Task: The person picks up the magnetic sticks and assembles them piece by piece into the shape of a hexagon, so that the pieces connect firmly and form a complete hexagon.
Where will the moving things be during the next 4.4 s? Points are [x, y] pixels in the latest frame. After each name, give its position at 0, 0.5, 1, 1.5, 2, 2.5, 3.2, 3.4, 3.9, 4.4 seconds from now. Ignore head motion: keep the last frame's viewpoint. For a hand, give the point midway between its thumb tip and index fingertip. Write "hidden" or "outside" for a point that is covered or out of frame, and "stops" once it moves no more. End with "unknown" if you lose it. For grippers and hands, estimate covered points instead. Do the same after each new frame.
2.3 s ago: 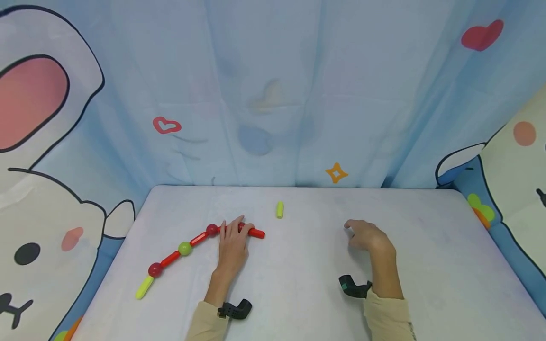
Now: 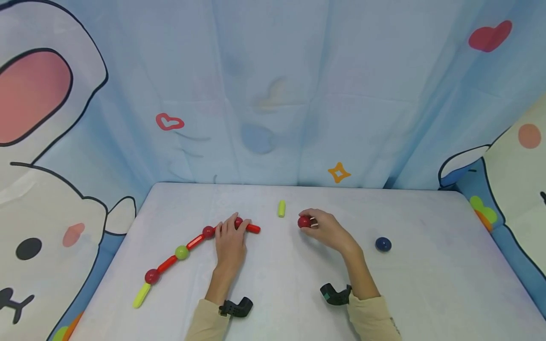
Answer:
red magnetic ball: [304, 222] [295, 225] [284, 230] [278, 233] [275, 233] [275, 231] [272, 229] stops
left hand: [264, 225] [268, 224] [273, 225] [275, 226] [277, 227] [275, 226] [272, 225] [270, 223] stops
right hand: [315, 222] [306, 225] [295, 230] [290, 233] [287, 233] [287, 231] [294, 227] [301, 221] [300, 211] [301, 215]

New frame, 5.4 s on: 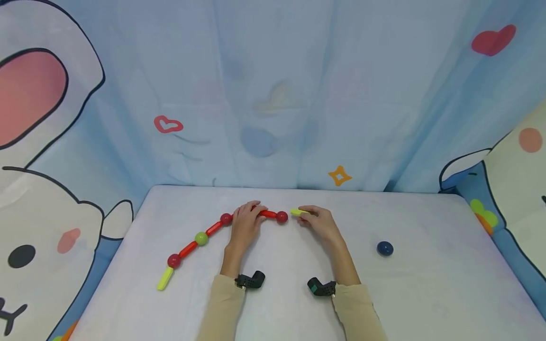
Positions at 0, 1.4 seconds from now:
right hand: [314, 210] [305, 216]

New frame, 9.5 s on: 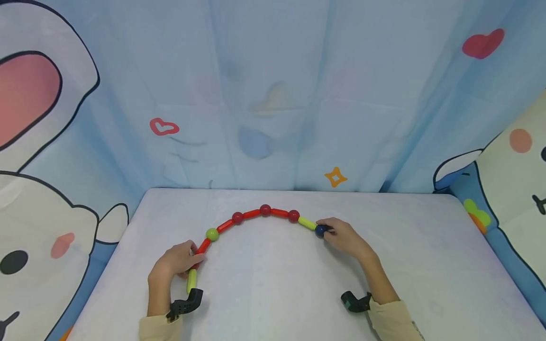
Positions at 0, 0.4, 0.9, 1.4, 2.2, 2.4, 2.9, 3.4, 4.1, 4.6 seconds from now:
chain of magnetic sticks and balls: [237, 218] [241, 211] stops
yellow-green magnetic stick: [307, 223] [308, 226] [302, 235] [300, 234] [292, 233] stops
dark blue magnetic ball: [322, 230] [321, 234] [313, 247] [308, 248] [289, 250] stops
left hand: [219, 255] [228, 245] [235, 254] [241, 259] [258, 263] [265, 264] [270, 264] [270, 258] [258, 233] [250, 229]
right hand: [334, 226] [334, 232] [327, 238] [320, 245] [302, 247] stops

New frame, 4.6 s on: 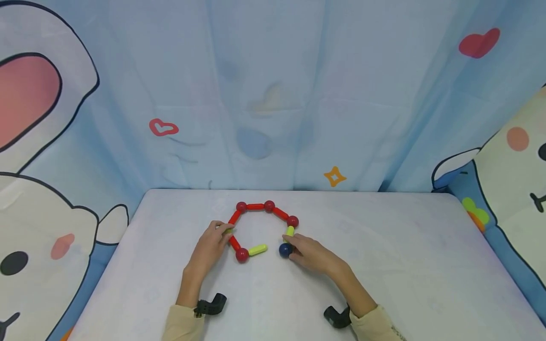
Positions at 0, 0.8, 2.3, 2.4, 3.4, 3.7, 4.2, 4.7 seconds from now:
dark blue magnetic ball: [286, 250] [284, 250] [279, 247] [277, 247] [274, 249] [275, 250] stops
left hand: [250, 229] [252, 230] [270, 251] [270, 251] [273, 251] [269, 242] [251, 228] [257, 231]
right hand: [300, 246] [299, 246] [293, 245] [292, 246] [290, 247] [292, 244] [302, 229] [300, 233]

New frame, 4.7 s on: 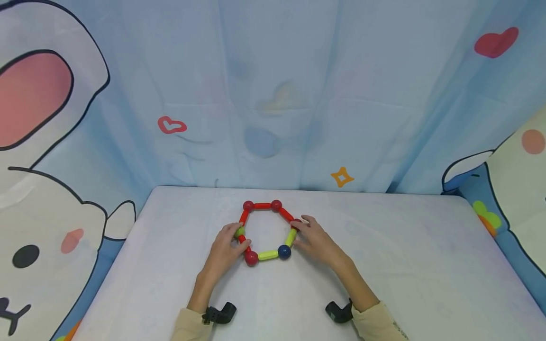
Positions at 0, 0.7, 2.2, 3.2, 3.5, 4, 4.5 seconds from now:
chain of magnetic sticks and balls: [248, 207] [253, 211] [254, 215] [255, 217] [255, 218] [256, 216] [257, 214]
yellow-green magnetic stick: [291, 238] [297, 245] [299, 249] stops
dark blue magnetic ball: [284, 252] [289, 259] [291, 264] stops
right hand: [306, 233] [310, 244] stops

